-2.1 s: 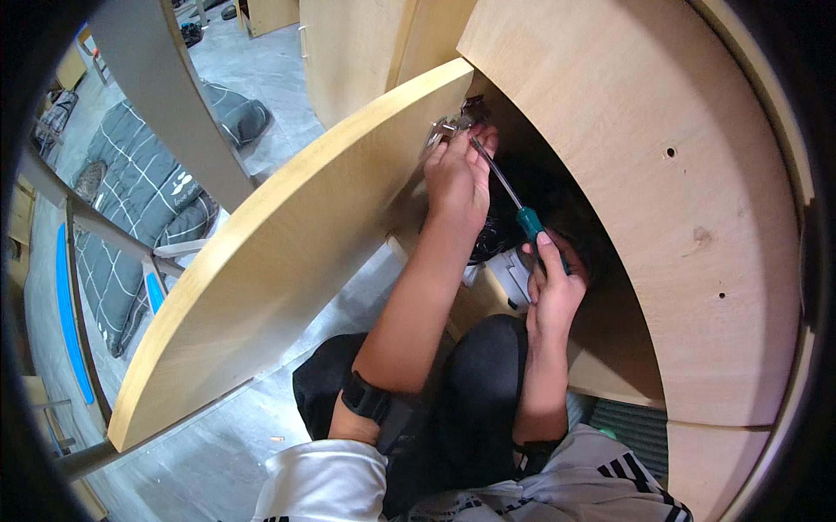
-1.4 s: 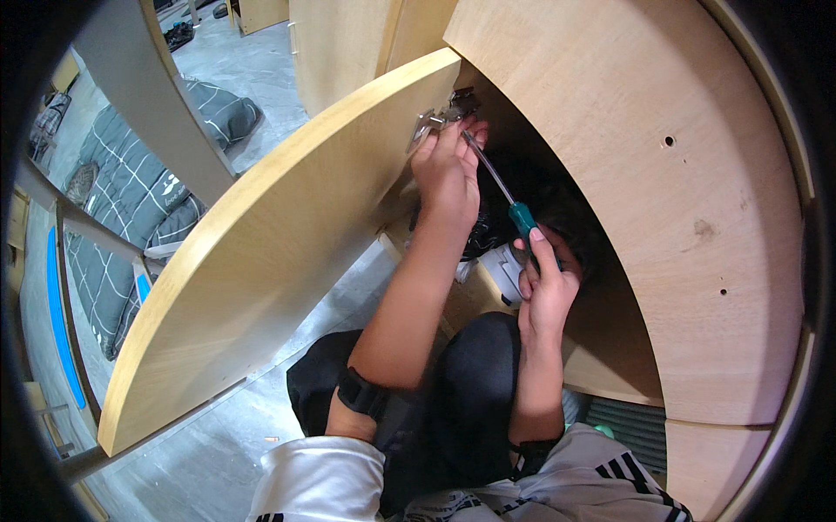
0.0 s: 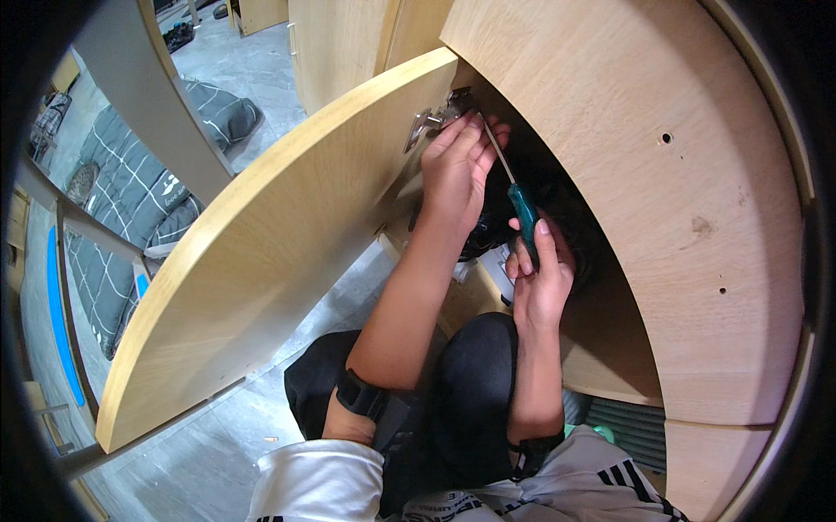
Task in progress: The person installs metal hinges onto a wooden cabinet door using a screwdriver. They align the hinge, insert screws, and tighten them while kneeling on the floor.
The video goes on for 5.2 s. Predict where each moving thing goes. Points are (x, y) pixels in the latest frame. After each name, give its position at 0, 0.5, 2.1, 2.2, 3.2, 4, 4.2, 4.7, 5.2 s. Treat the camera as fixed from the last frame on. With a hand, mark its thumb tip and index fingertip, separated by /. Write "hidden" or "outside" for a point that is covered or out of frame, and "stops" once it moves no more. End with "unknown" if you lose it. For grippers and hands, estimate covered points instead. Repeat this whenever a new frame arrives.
green-handled screwdriver: (515, 191) (512, 182) (521, 175) stops
left hand: (471, 120)/(477, 111) (470, 118)/(476, 111) (473, 115)/(486, 112) (472, 116)/(485, 113) (440, 116)/(470, 103) stops
right hand: (546, 222)/(532, 207) (542, 210)/(532, 197) (553, 206)/(533, 206) (551, 206)/(536, 203) (537, 209)/(537, 200) (556, 207)/(533, 206) (543, 207)/(544, 196) (534, 209)/(543, 194) (551, 205)/(541, 200)

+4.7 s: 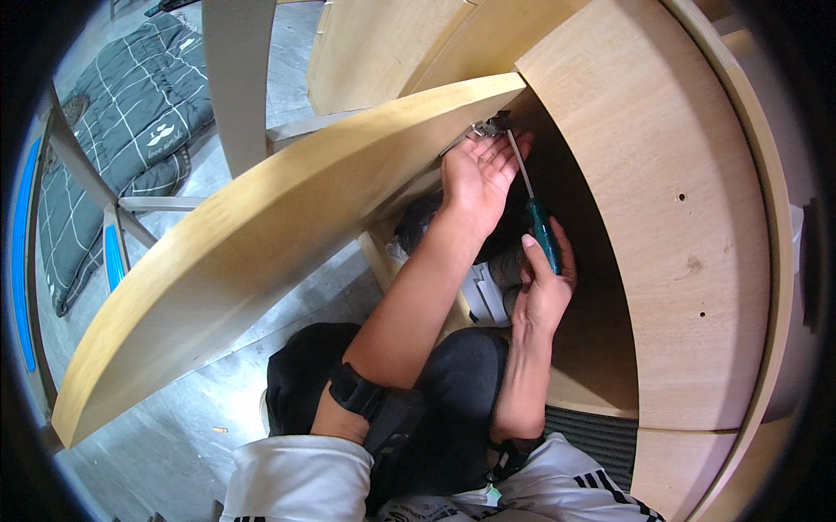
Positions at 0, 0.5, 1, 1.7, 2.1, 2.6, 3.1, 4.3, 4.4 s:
left hand: (472, 129)/(500, 127) (474, 132)/(502, 129) (474, 135)/(502, 129) (473, 133)/(502, 130) (473, 134)/(502, 131) (472, 135)/(502, 131) (481, 137)/(504, 131) (509, 117)/(520, 126) (508, 117)/(519, 126)
right hand: (539, 233)/(545, 222) (552, 232)/(543, 226) (543, 232)/(542, 226) (550, 234)/(536, 226) (548, 232)/(542, 222) (555, 236)/(550, 227) (556, 233)/(545, 225) (552, 238)/(563, 221) (542, 241)/(561, 220)

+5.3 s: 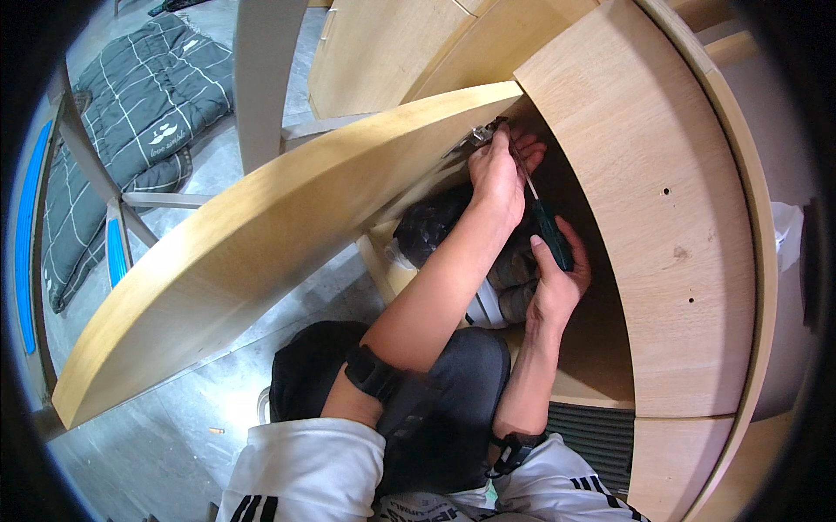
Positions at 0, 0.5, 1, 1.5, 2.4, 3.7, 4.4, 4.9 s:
green-handled screwdriver: (538, 204) (532, 206) (535, 207) (535, 241) (522, 304) (441, 305) (440, 309) (399, 320)
left hand: (501, 126)/(515, 124) (499, 127)/(516, 125) (498, 128)/(516, 127) (500, 158)/(507, 149) (426, 245)/(449, 243) (294, 354)/(303, 362) (327, 307)/(345, 321) (341, 287)/(358, 298)
right hand: (535, 238)/(557, 218) (552, 239)/(547, 225) (532, 248)/(550, 227) (536, 283)/(550, 262) (529, 340)/(536, 321) (444, 316)/(448, 309) (458, 323)/(453, 313) (422, 340)/(416, 323)

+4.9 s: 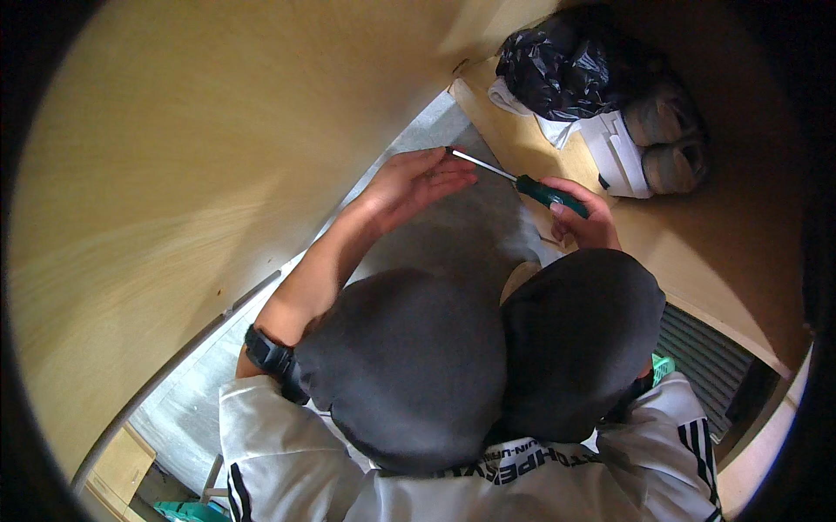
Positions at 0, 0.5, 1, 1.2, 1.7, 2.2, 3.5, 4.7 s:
green-handled screwdriver: (521, 183) (586, 159) (685, 106) hidden outside (438, 145) (410, 147) (404, 172)
wooden cabinet door: (216, 157) (216, 157) (216, 157) (216, 157) (216, 157) (288, 78) (260, 101) (312, 150)
left hand: (436, 145)/(462, 157) (398, 213)/(414, 212) (262, 305)/(276, 302) (251, 342)/(256, 306) (206, 337)/(224, 319) (153, 339)/(133, 323) (170, 448)/(123, 414) (213, 397)/(186, 373)
right hand: (553, 210)/(543, 186) (611, 204)/(594, 160) (631, 132)/(621, 112) unknown

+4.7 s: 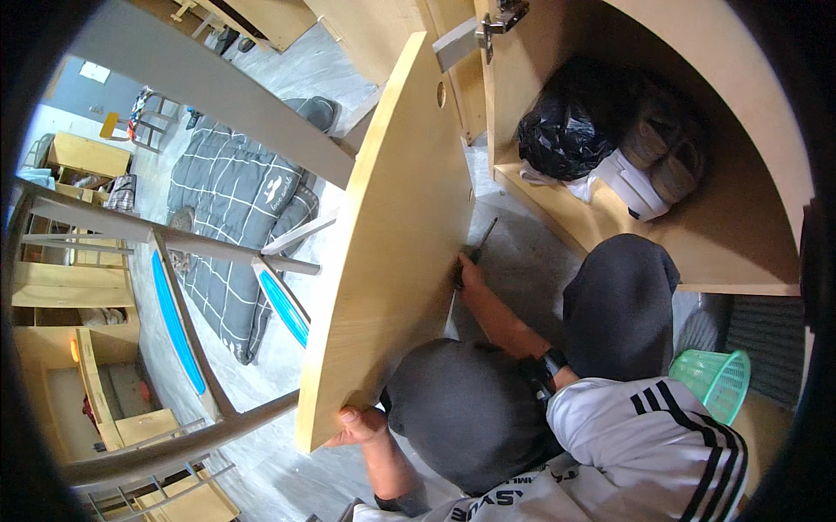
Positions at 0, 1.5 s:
green-handled screwdriver: (475, 253) (527, 187)
left hand: (337, 411)/(316, 399) (306, 459)/(308, 449)
right hand: (458, 253)/(455, 261) (494, 191)/(494, 189)

